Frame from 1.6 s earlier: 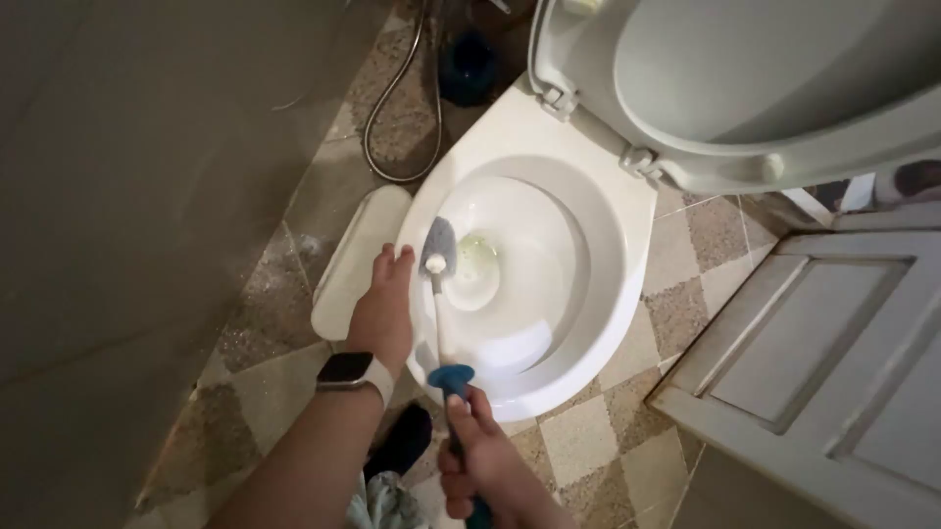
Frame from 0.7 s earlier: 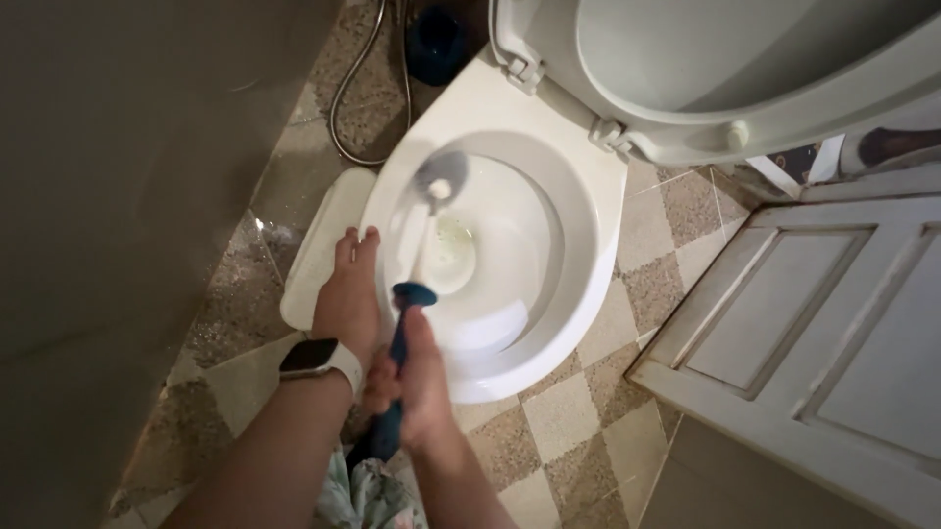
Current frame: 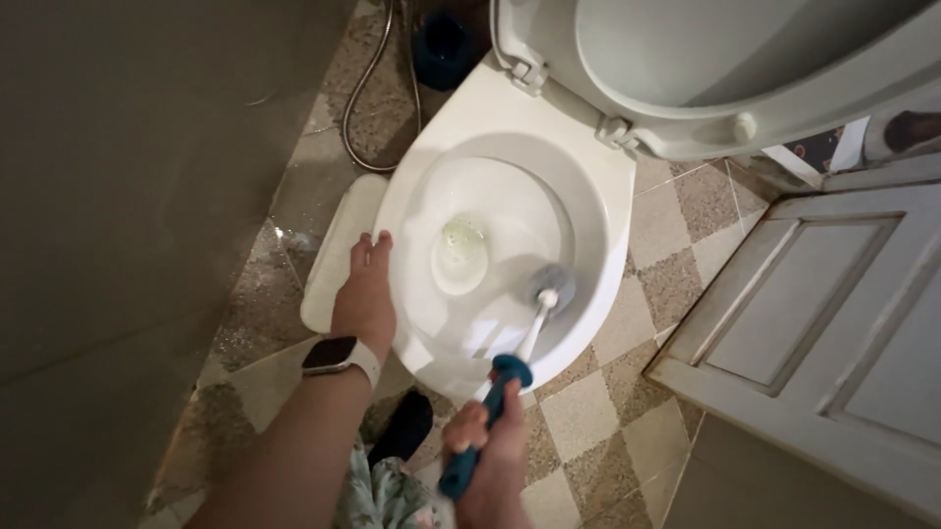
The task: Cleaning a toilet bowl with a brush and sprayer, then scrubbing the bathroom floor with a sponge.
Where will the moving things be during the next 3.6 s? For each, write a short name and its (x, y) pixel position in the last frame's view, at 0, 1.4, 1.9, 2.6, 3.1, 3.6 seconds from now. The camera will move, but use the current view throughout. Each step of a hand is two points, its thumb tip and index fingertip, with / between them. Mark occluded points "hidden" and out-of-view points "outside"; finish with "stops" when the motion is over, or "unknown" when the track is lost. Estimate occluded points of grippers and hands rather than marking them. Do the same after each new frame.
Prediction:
toilet brush with blue handle and gray head: (519, 359) (495, 264) (433, 364) (539, 413) (523, 393) (475, 269)
left hand: (375, 289)/(383, 235) (380, 297)/(384, 240) (363, 286)/(384, 233) (363, 284)/(382, 234) (379, 282)/(385, 232) (385, 272)/(385, 233)
right hand: (507, 389)/(484, 389) (515, 263)/(504, 294) (438, 393)/(433, 385) (592, 456)/(563, 429) (562, 405)/(564, 396) (473, 273)/(470, 299)

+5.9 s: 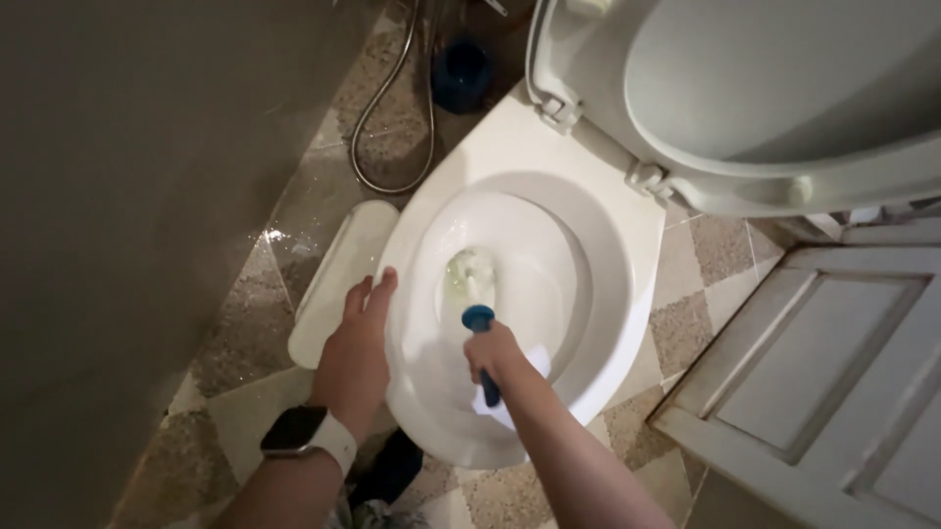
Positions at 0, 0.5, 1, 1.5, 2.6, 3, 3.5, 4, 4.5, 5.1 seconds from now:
toilet brush with blue handle and gray head: (478, 316) (486, 324) (477, 291) (499, 306) (490, 322) (515, 345) (486, 295) (469, 302) (551, 351) (560, 489)
left hand: (383, 298)/(387, 276) (381, 293)/(385, 277) (388, 270)/(386, 278) (378, 272)/(375, 277) (369, 354)/(388, 276) (369, 352)/(389, 279) (380, 269)/(377, 282) (383, 272)/(372, 282) (379, 299)/(387, 280) (357, 390)/(375, 304)
right hand: (473, 331)/(477, 337) (492, 331)/(486, 358) (472, 296)/(473, 304) (523, 348)/(528, 346) (519, 374)/(511, 345) (588, 400)/(552, 368) (491, 331)/(501, 311) (461, 339)/(471, 327) (600, 416)/(581, 409) outside

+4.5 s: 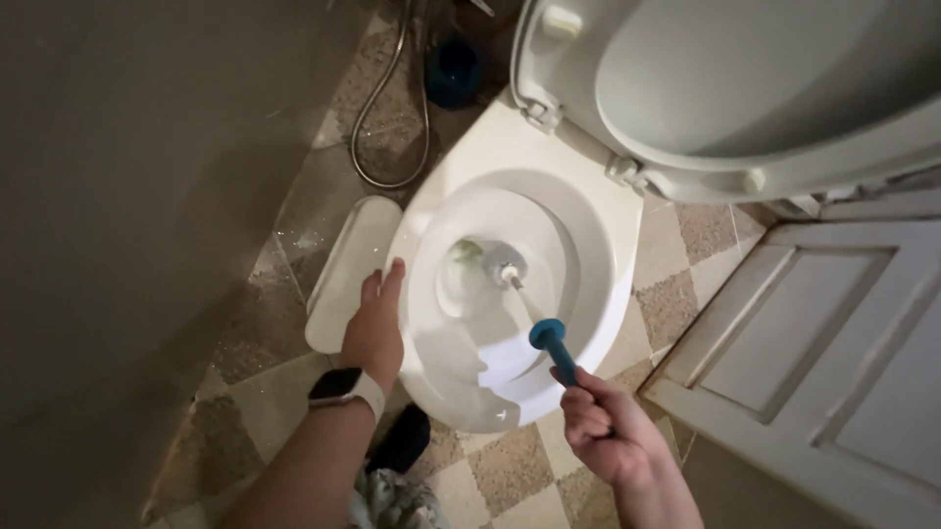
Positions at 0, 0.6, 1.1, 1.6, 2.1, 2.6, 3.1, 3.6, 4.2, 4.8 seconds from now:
toilet brush with blue handle and gray head: (540, 325) (550, 440) (529, 426) (595, 250) (482, 408) (569, 263) (689, 351) (678, 266) (696, 303) (609, 224)
left hand: (387, 284)/(391, 268) (370, 366)/(382, 289) (305, 446)/(283, 395) (332, 421)/(325, 367) (347, 440)/(335, 396) (367, 411)/(368, 368) (379, 398)/(378, 354) (356, 411)/(350, 365) (350, 420)/(350, 373) (338, 427)/(332, 380)
right hand: (583, 378)/(567, 373) outside/(596, 474) (602, 461)/(578, 443) (703, 278)/(614, 244) (543, 481)/(528, 441) (702, 296)/(633, 252) (798, 385)/(742, 331) (796, 295)/(705, 261) (799, 326)/(713, 307) (694, 216)/(679, 245)

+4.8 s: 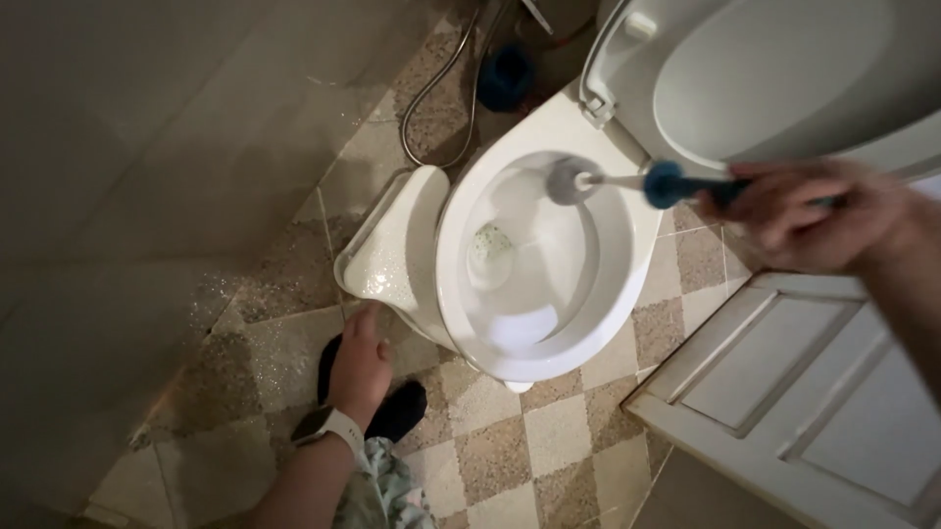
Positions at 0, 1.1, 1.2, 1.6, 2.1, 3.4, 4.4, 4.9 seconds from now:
toilet brush with blue handle and gray head: (654, 184) (680, 174) (663, 180) (628, 176) (532, 299) (672, 198) (482, 260) (450, 297)
left hand: (376, 344)/(376, 304) (392, 336)/(389, 297) (394, 337)/(395, 298) (390, 336)/(386, 299) (402, 244)/(403, 196) (437, 249)/(433, 266) unknown
right hand: (723, 182)/(710, 202) (765, 153)/(735, 189) (747, 163)/(722, 194) (717, 174)/(695, 197) (586, 354)/(578, 342) (779, 229)/(713, 198) (510, 229)/(512, 218) outside

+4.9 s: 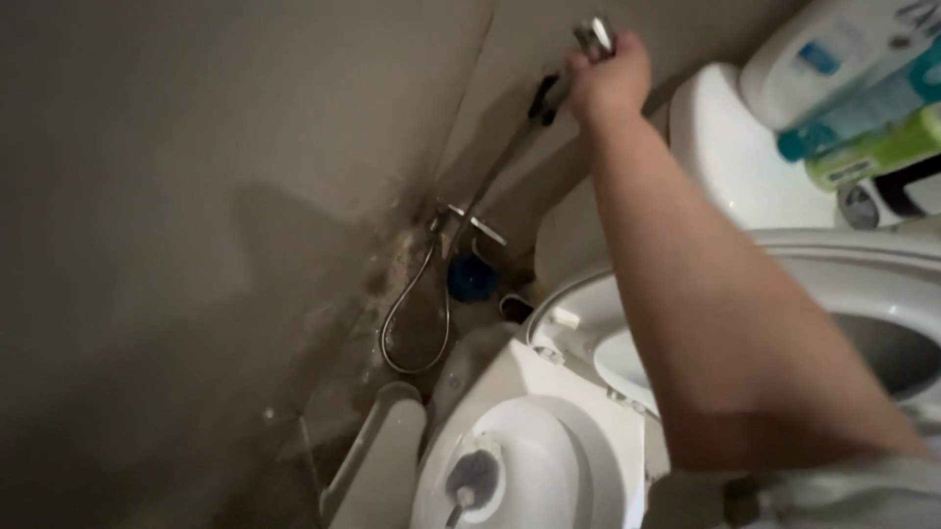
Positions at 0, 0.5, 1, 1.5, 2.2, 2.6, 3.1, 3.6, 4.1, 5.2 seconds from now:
toilet brush with blue handle and gray head: outside outside outside outside outside outside outside outside outside (425, 524)
chrome bidet sprayer with hose: (591, 47) (633, 306) outside outside outside outside outside outside outside (606, 509)
right hand: (591, 42)/(614, 50) (717, 154)/(744, 182) outside outside outside outside outside outside outside (602, 523)/(615, 509)

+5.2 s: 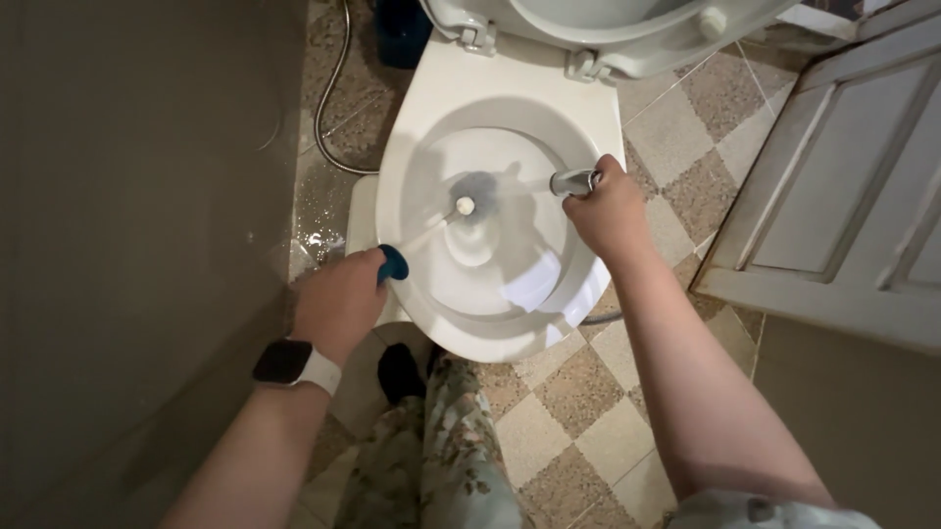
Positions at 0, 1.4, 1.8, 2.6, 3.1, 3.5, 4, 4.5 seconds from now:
toilet brush with blue handle and gray head: (401, 256) (393, 254) (398, 246) (408, 275) (406, 278) (406, 283) (395, 279) (393, 289)
chrome bidet sprayer with hose: (578, 184) (582, 213) (608, 227) (600, 235) (605, 263) (597, 253) (558, 251) (567, 250)
left hand: (384, 287)/(375, 281) (387, 277)/(369, 268) (387, 258)/(370, 276) (387, 268)/(388, 318) (383, 272)/(386, 321) (385, 299)/(381, 296) (366, 300)/(364, 277) (359, 316)/(364, 285)
right hand: (578, 201)/(592, 185) (574, 233)/(587, 217) (583, 245)/(599, 239) (580, 253)/(595, 245) (583, 272)/(592, 266) (579, 269)/(596, 262) (552, 265)/(563, 257) (561, 269)/(568, 260)

